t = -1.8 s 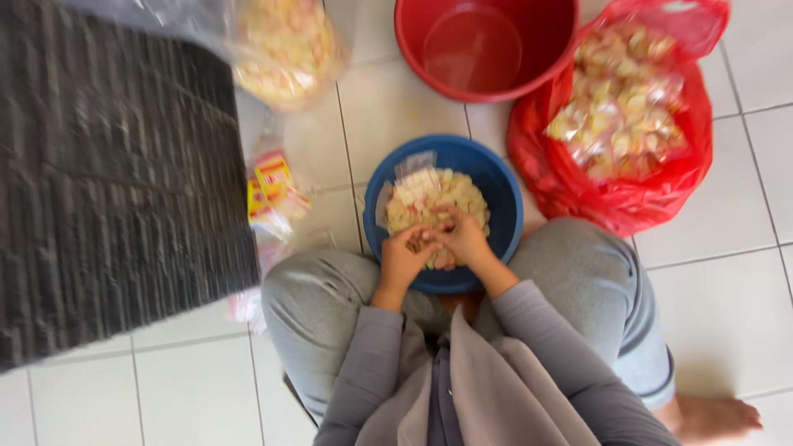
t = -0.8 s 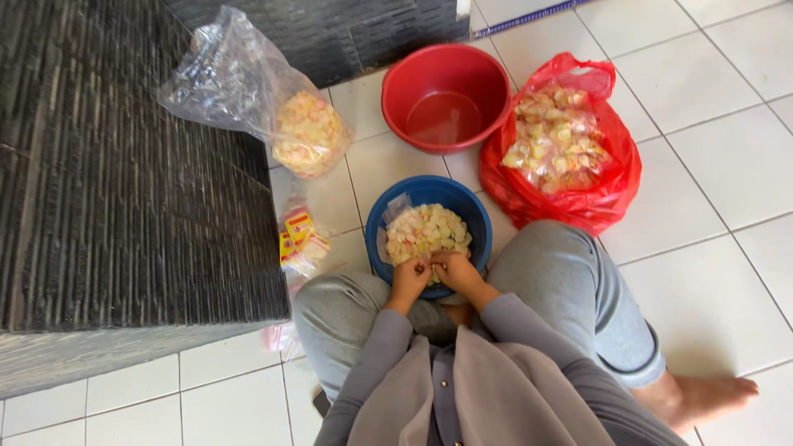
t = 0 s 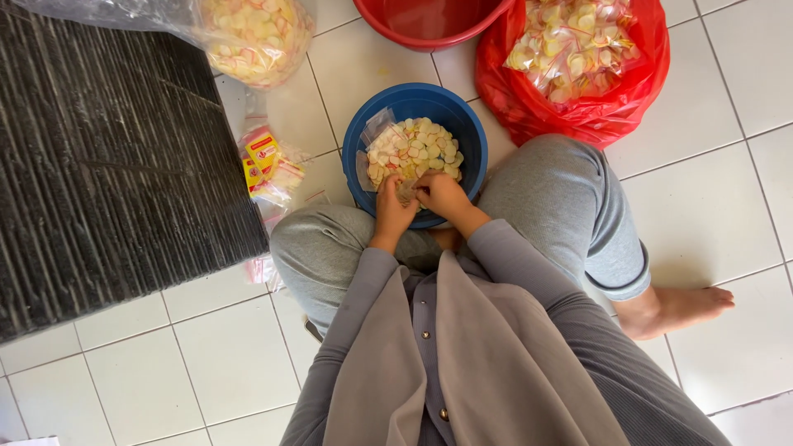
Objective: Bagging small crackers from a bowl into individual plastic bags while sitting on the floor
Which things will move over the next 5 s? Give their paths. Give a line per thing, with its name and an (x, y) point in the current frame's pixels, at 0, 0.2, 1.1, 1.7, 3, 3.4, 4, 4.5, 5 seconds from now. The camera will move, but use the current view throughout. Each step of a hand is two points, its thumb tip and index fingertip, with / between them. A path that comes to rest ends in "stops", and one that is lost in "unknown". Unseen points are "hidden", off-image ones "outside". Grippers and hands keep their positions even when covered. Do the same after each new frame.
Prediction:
small clear plastic zip bag: (408, 192) (411, 191) (381, 179) (388, 184) (383, 183) (379, 182) (389, 187) stops
left hand: (413, 197)/(403, 176) (417, 200)/(412, 178) (398, 178)/(377, 167) (397, 186)/(394, 175) (403, 181)/(388, 177) (398, 178)/(388, 176) (399, 183)/(392, 179) (405, 184)/(401, 173) (391, 173)/(390, 168)
right hand: (416, 188)/(413, 185) (411, 194)/(413, 189) (407, 179)/(403, 172) (411, 175)/(406, 171) (414, 184)/(413, 180) (411, 185)/(413, 184) (397, 183)/(399, 187) (389, 179)/(389, 185) (430, 175)/(426, 166)

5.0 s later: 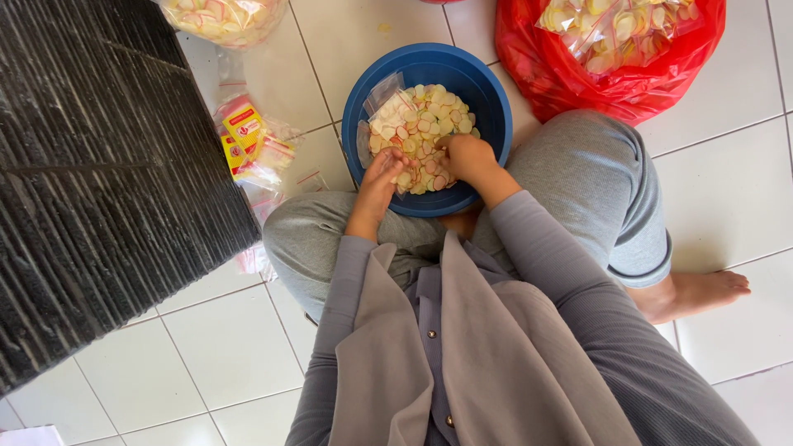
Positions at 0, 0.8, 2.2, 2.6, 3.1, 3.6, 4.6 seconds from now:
left hand: (401, 160)/(399, 153) (422, 189)/(410, 174) (431, 185)/(423, 170) (391, 161)/(390, 147) (417, 170)/(410, 157) (428, 182)/(420, 170) (418, 175)/(404, 162)
right hand: (442, 157)/(438, 146) (399, 180)/(397, 178) (411, 153)/(408, 151) (425, 180)/(421, 165) (427, 153)/(424, 145) (403, 178)/(400, 175) (437, 153)/(432, 146)

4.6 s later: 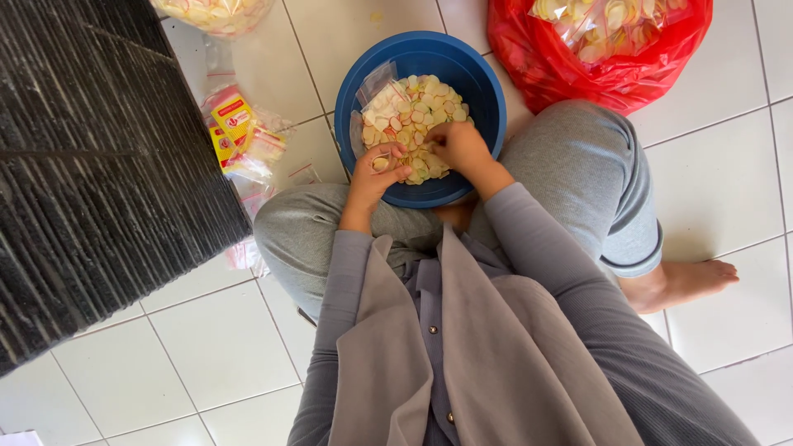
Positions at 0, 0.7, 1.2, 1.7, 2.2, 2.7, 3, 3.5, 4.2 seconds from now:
small clear plastic zip bag: (385, 162) (404, 175) (388, 168) (397, 163) (403, 170) (417, 178) (421, 179) (525, 45) hidden
left hand: (413, 168)/(399, 155) (426, 190)/(421, 164) (400, 172)/(385, 164) (415, 173)/(402, 159) (430, 186)/(425, 161) (441, 202)/(438, 175) (445, 195)/(441, 185) (424, 154)/(428, 135) (388, 129)/(395, 126)
right hand: (432, 147)/(427, 140) (392, 169)/(392, 164) (421, 153)/(415, 147) (425, 138)/(426, 129) (413, 170)/(414, 170) (420, 185)/(424, 175) (432, 172)/(435, 169) (548, 31)/(544, 33) (452, 33)/(450, 28)

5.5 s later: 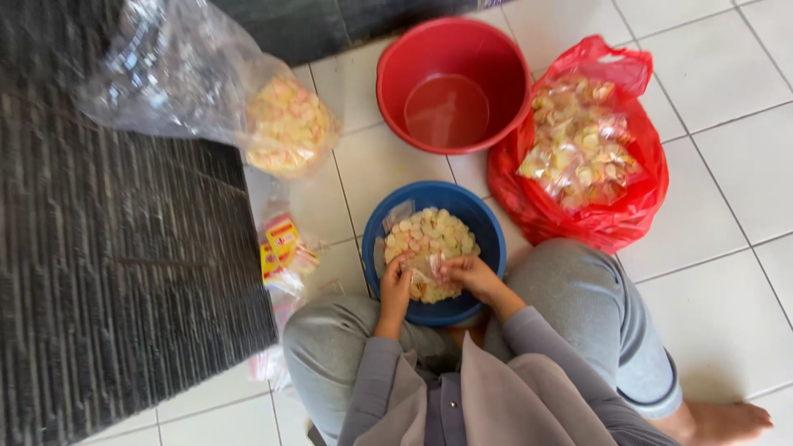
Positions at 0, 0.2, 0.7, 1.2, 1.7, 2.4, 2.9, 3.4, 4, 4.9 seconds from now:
small clear plastic zip bag: (425, 265) (420, 274) (432, 291) (432, 288) (435, 284) (412, 270) (412, 272) (422, 274) (408, 269) (423, 279)
left hand: (409, 267)/(409, 253) (430, 278)/(412, 266) (436, 288)/(433, 291) (428, 290)/(431, 300) (442, 298)/(437, 264) (425, 267)/(411, 254) (424, 272)/(419, 265) (426, 278)/(425, 266) (416, 263)/(414, 255) (438, 276)/(434, 267)
right hand: (438, 270)/(435, 267) (434, 279)/(436, 277) (429, 301)/(436, 298) (444, 290)/(442, 291) (437, 283)/(441, 278) (437, 270)/(437, 270) (440, 273)/(443, 275) (428, 280)/(429, 276) (430, 278)/(432, 280) (431, 274)/(420, 268)

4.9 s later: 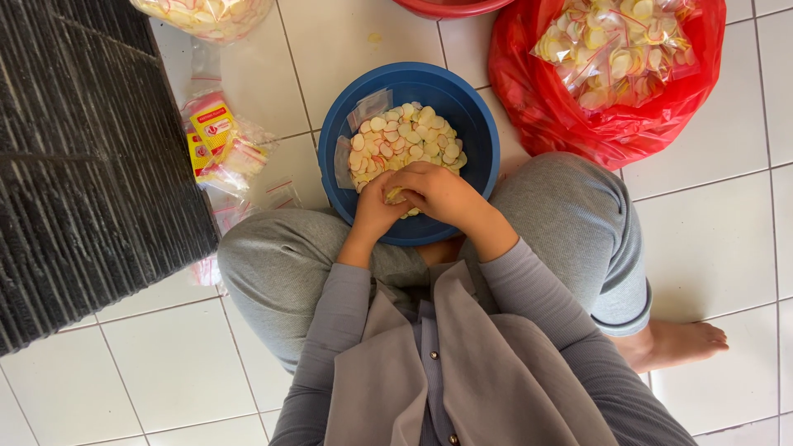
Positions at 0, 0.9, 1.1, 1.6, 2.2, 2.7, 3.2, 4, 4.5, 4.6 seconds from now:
small clear plastic zip bag: (395, 195) (370, 188) (372, 190) (389, 193) (381, 191) (393, 195) (377, 187) (395, 196) (389, 195) (381, 193)
left hand: (414, 194)/(410, 183) (394, 187)/(379, 177) (396, 186)/(380, 176) (411, 196)/(401, 184) (403, 189)/(388, 179) (417, 200)/(406, 185) (400, 188)/(383, 178) (415, 200)/(410, 187) (417, 202)/(401, 188) (410, 202)/(395, 190)
right hand: (404, 193)/(391, 185) (424, 183)/(424, 188) (419, 179)/(423, 182) (411, 166)/(397, 155) (425, 179)/(435, 180) (406, 162)/(400, 157) (413, 193)/(411, 185) (397, 195)/(386, 191) (413, 154)/(410, 150) (418, 166)/(416, 159)

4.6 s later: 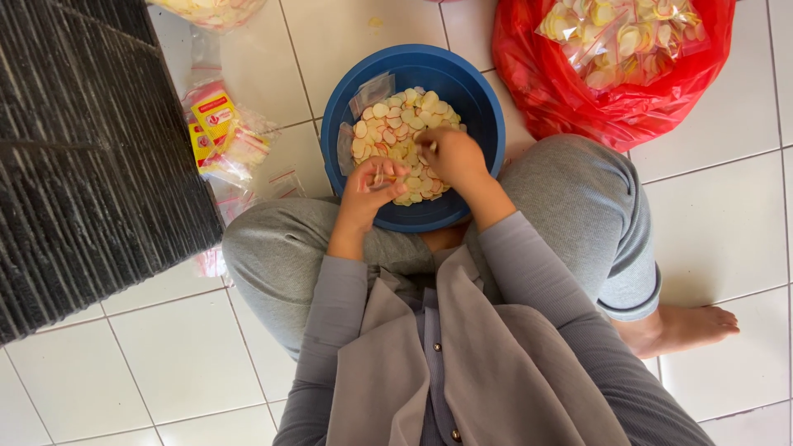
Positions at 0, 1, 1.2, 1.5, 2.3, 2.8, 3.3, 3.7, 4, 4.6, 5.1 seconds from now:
small clear plastic zip bag: (384, 178) (393, 182) (383, 180) (368, 177) (394, 191) (374, 183) (374, 178) (390, 191) (396, 182) (407, 175) (619, 7)
left hand: (413, 188)/(398, 176) (412, 185)/(408, 174) (409, 188)/(390, 177) (383, 178)/(363, 172) (417, 200)/(413, 185) (375, 193)/(355, 181) (391, 179)/(382, 161) (418, 203)/(412, 180) (420, 198)/(414, 178) (404, 166)/(406, 160) (401, 158)/(407, 155)
right hand: (420, 152)/(418, 145) (392, 180)/(380, 170) (416, 136)/(412, 130) (412, 177)/(414, 177) (394, 186)/(391, 185) (407, 167)/(401, 162) (410, 148)/(412, 138) (379, 184)/(373, 177) (398, 180)/(387, 169) (408, 164)/(408, 164) outside

